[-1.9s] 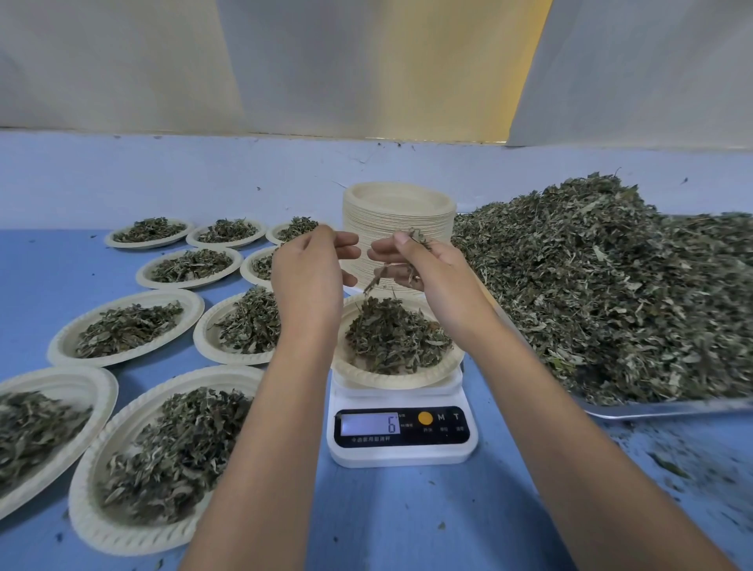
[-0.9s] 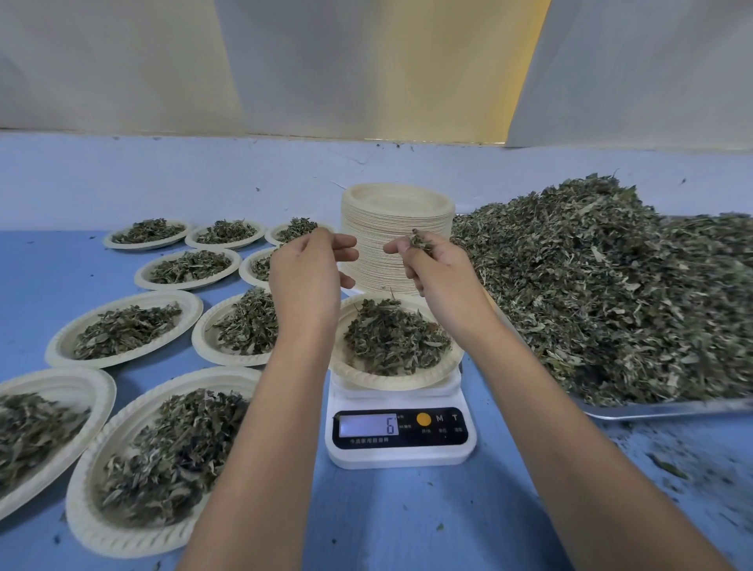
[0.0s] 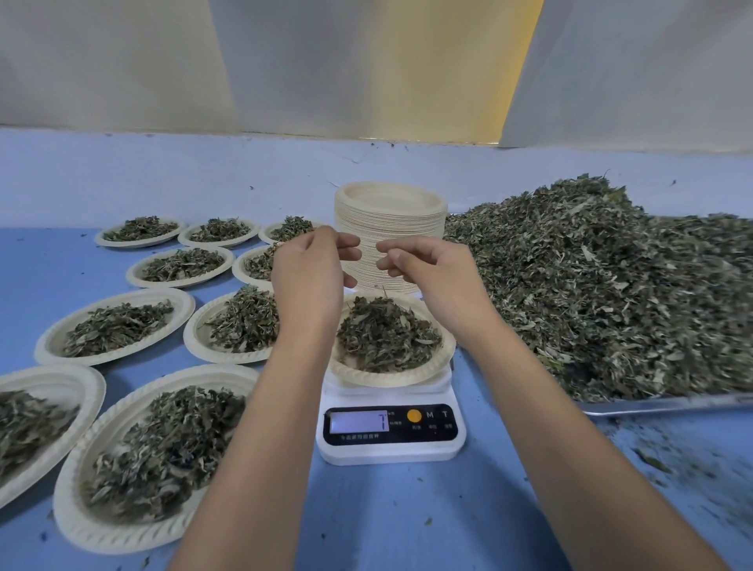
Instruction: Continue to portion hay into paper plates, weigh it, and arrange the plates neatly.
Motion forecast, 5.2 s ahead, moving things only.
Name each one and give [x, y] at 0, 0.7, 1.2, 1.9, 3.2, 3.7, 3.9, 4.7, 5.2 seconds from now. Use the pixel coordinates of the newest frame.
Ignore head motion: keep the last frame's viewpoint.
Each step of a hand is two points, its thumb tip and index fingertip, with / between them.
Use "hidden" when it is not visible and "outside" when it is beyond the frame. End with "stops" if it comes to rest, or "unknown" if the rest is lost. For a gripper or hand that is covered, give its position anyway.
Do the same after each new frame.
paper plate with hay: [388, 339] [388, 339] [382, 338] [265, 275] [64, 270] [71, 268] stops
left hand: [325, 233]/[357, 239] [280, 258]/[281, 252] [298, 281]/[307, 288] [211, 292]/[199, 255] [58, 291]/[65, 287] [74, 288]/[82, 293] [73, 277]/[74, 280] [314, 208]/[330, 214] [331, 220]/[348, 224]
right hand: [394, 253]/[377, 245] [460, 272]/[444, 268] [450, 288]/[434, 275] [340, 270]/[337, 279] [186, 224]/[177, 225] [185, 233]/[175, 229] [191, 225]/[180, 222] [374, 197]/[372, 203] [388, 205]/[383, 213]

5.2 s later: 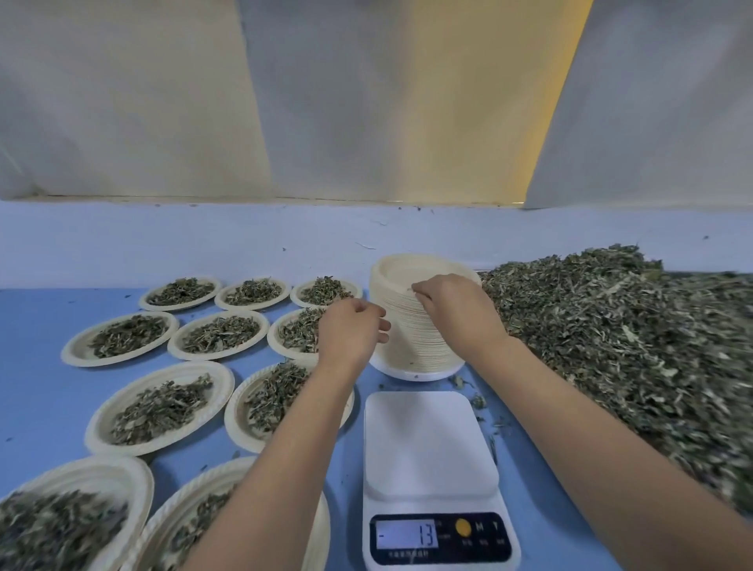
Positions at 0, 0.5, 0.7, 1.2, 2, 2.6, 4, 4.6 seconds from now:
beige paper plate: [425, 276] [397, 267] [390, 278] [423, 382] [421, 431] [427, 435] stops
handful of hay: hidden hidden hidden hidden hidden hidden [600, 351] [427, 370]
left hand: [371, 308]/[387, 311] [350, 269]/[366, 288] [344, 301]/[353, 315] [365, 385]/[359, 364] [327, 395]/[346, 416] [398, 379]/[425, 383] [440, 382]/[468, 386] [337, 361]/[361, 345]
right hand: [425, 289]/[419, 293] [411, 307]/[399, 295] [395, 324]/[394, 309] [490, 358]/[484, 375] [487, 399]/[491, 416] [547, 394]/[558, 360] [607, 339]/[607, 326] [435, 360]/[425, 346]

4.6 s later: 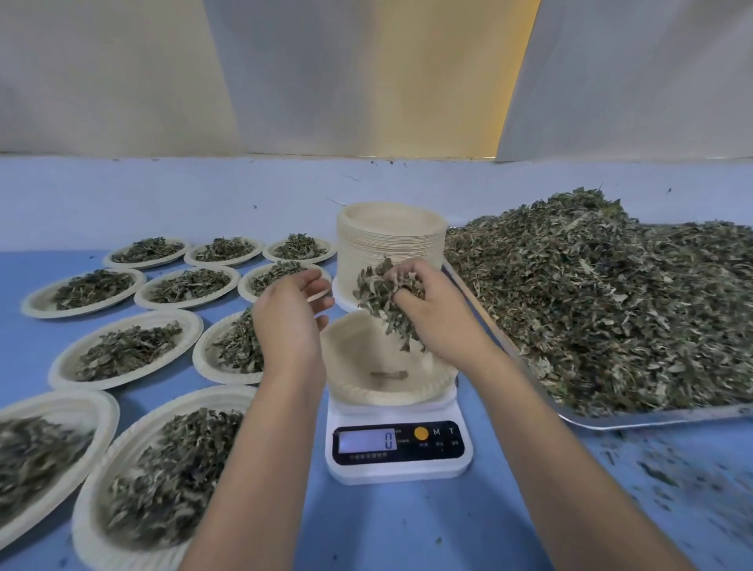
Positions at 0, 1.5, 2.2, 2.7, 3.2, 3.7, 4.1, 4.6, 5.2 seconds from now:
handful of hay: [388, 297] [407, 300] [420, 279] [412, 270] [423, 270] [398, 279] [393, 283] [403, 287] [415, 286]
left hand: [298, 286]/[320, 271] [319, 292]/[339, 277] [334, 288]/[350, 276] [410, 304]/[413, 269] [392, 309]/[393, 293] [387, 275]/[361, 226] [392, 283]/[387, 250] [376, 278]/[371, 272] [371, 278]/[362, 270]
right hand: [396, 287]/[386, 275] [400, 275]/[392, 254] [420, 249]/[420, 232] [409, 258]/[408, 240] [420, 254]/[419, 238] [389, 262]/[385, 251] [383, 263]/[378, 249] [396, 263]/[384, 259] [407, 256]/[397, 256]

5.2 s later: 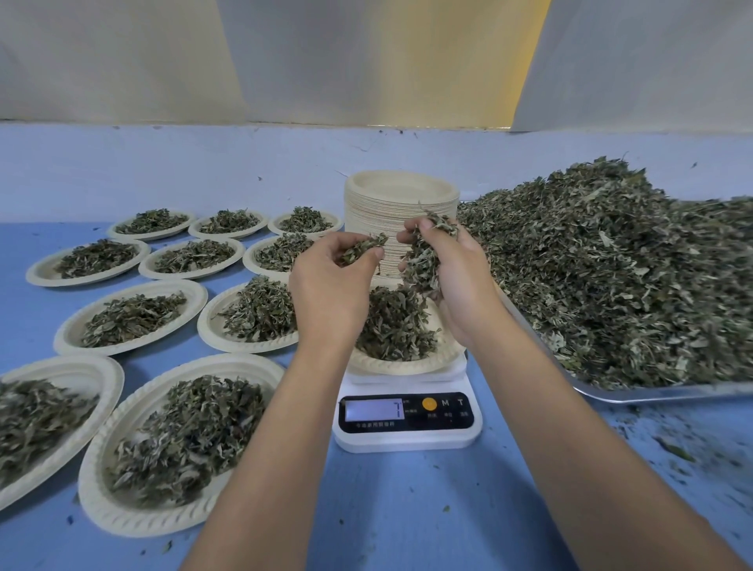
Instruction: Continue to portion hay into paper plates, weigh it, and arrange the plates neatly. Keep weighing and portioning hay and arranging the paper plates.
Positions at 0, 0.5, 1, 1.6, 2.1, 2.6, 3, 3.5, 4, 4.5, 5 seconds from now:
beige paper plate: [398, 327] [398, 327] [398, 327] [398, 327] [398, 327] [398, 327] [398, 327] [398, 327] [395, 326] [370, 304] [192, 274]
handful of hay: [427, 253] [429, 254] [430, 254] [479, 233] [587, 257] hidden hidden hidden hidden hidden hidden
left hand: [381, 243]/[372, 235] [386, 245]/[384, 243] [383, 248]/[389, 246] [452, 216]/[466, 210] [569, 263]/[583, 259] [542, 288]/[555, 262] [535, 294]/[555, 269] [417, 243]/[436, 222] [319, 281]/[323, 260] [294, 293]/[291, 255] [126, 281]/[109, 290]
right hand: [419, 221]/[408, 221] [421, 222]/[411, 218] [423, 223]/[413, 220] [485, 199]/[469, 196] [579, 241]/[582, 242] [567, 248]/[550, 269] [580, 278]/[570, 247] [485, 254]/[471, 241] [455, 276]/[441, 263] [434, 287]/[418, 245] [260, 243]/[258, 218]

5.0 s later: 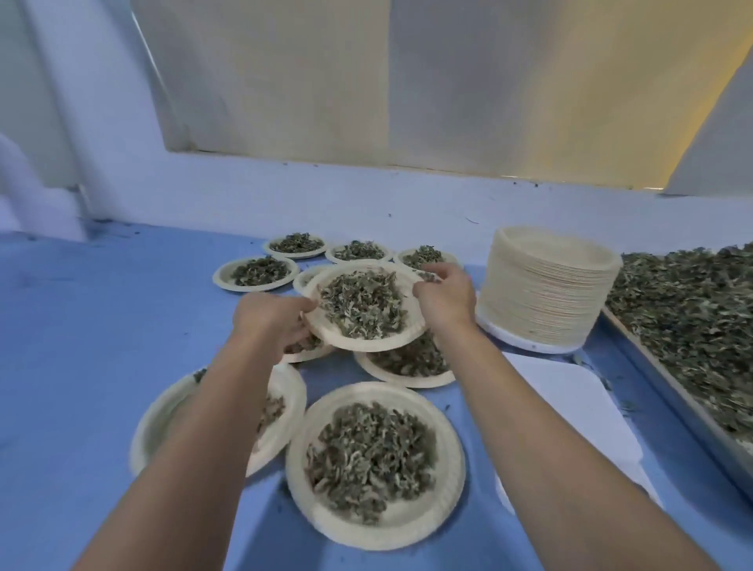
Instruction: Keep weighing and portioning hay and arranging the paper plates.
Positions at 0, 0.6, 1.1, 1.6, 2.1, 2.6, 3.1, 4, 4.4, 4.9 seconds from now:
beige paper plate: [365, 305] [193, 311] [205, 314] [216, 316] stops
beige paper plate: [558, 250] [558, 250] [558, 250] [558, 250] [558, 250] [557, 246] [561, 216] [560, 382] [569, 393] [587, 397]
left hand: [312, 303]/[302, 309] [162, 324]/[142, 329] unknown
right hand: [420, 285]/[420, 261] [354, 285]/[347, 284] [357, 286]/[355, 293] [378, 287]/[378, 295] [546, 234]/[531, 225] [556, 258]/[545, 261] [561, 242]/[545, 226] [615, 353]/[592, 338] [624, 357]/[603, 362] outside

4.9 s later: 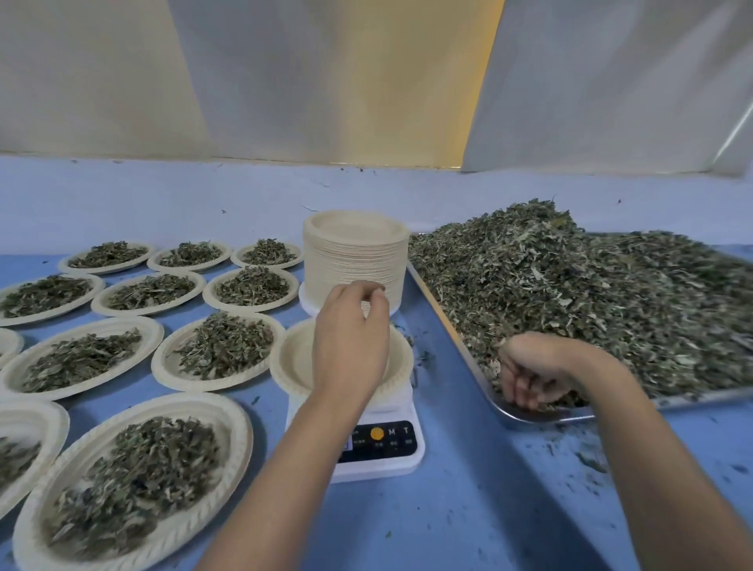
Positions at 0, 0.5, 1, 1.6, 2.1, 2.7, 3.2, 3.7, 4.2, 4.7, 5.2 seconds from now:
handful of hay: hidden hidden hidden [465, 317] [448, 260] [345, 329] [343, 327] [346, 283] [344, 290] [311, 281] [305, 276]
left hand: [374, 287]/[385, 279] [408, 293]/[427, 281] [399, 288]/[424, 282] [388, 290]/[413, 281] [335, 273]/[361, 262] [272, 267]/[298, 249] [275, 269]/[299, 252] [299, 267]/[314, 258] [333, 280]/[335, 265] [312, 269]/[317, 257] [303, 264]/[300, 251]
right hand: [512, 378]/[510, 402] [466, 324]/[458, 331] [449, 315]/[444, 310] [475, 323]/[462, 312] [451, 252]/[449, 237] [359, 335]/[322, 314] [338, 305]/[326, 302] [358, 276]/[346, 257] [345, 290]/[341, 263] [352, 284]/[339, 274] [359, 282]/[338, 278]

